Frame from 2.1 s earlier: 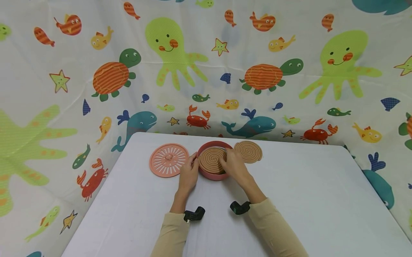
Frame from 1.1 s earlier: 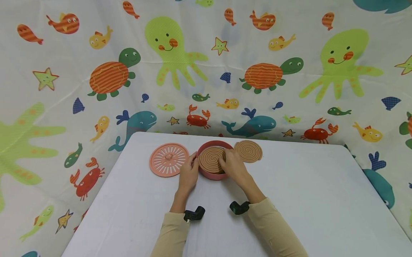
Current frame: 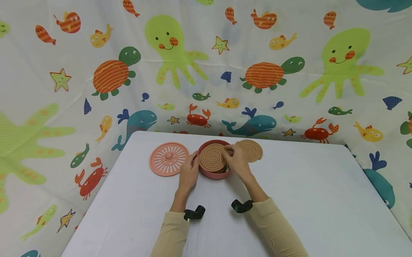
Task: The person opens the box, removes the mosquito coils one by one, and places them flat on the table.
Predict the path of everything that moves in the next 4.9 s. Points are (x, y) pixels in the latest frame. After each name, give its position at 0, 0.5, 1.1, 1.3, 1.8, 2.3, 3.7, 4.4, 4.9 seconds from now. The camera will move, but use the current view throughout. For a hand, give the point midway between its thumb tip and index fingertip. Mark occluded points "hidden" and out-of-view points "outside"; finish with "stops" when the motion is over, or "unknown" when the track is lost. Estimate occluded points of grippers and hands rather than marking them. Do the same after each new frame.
tan spiral mosquito coil: (213, 157) (213, 157) (213, 157) (213, 157) (213, 157) (213, 156) (220, 156) (225, 153) (231, 150)
right hand: (220, 150) (220, 151) (219, 152) (218, 152) (218, 153) (219, 153) (227, 152) (233, 149) (239, 147)

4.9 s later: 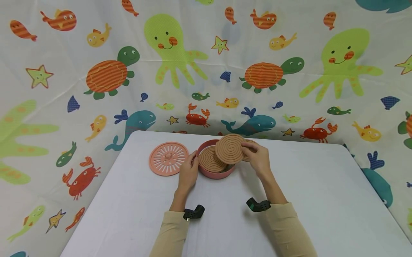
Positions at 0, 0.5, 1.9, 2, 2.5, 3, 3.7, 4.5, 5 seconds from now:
tan spiral mosquito coil: (230, 149) (236, 148) (250, 146) (252, 146) (258, 145) (264, 145) (273, 146) (278, 148) (278, 148)
right hand: (238, 146) (245, 146) (260, 144) (261, 144) (267, 144) (273, 144) (282, 146) (287, 147) (288, 148)

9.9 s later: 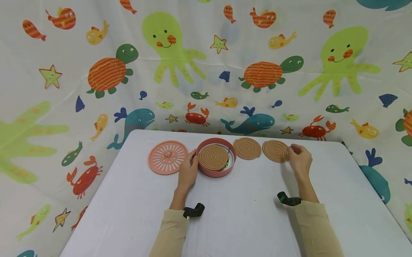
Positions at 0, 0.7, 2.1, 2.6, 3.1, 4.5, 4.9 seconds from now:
right hand: (289, 145) (285, 146) (274, 145) (269, 145) (264, 146) (245, 148) (241, 150)

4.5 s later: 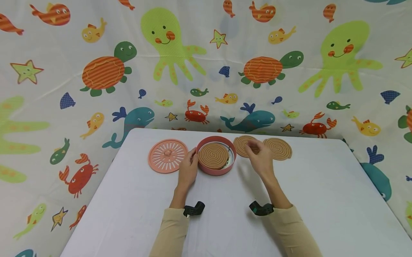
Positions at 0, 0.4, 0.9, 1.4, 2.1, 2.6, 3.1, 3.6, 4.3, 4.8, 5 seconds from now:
right hand: (244, 143) (239, 145) (234, 146) (229, 146) (222, 149) (218, 153) (217, 158) (216, 159) (215, 159) (216, 154) (217, 151)

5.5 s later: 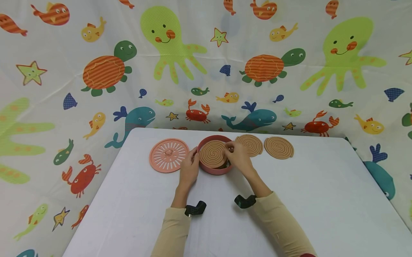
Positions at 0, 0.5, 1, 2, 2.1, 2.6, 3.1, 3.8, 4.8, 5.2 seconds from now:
tan spiral mosquito coil: (214, 153) (214, 153) (213, 153) (214, 153) (214, 153) (214, 153) (214, 153) (218, 153) (225, 150) (230, 148)
right hand: (221, 148) (221, 148) (220, 149) (219, 149) (219, 149) (219, 150) (220, 149) (225, 148) (234, 145) (238, 144)

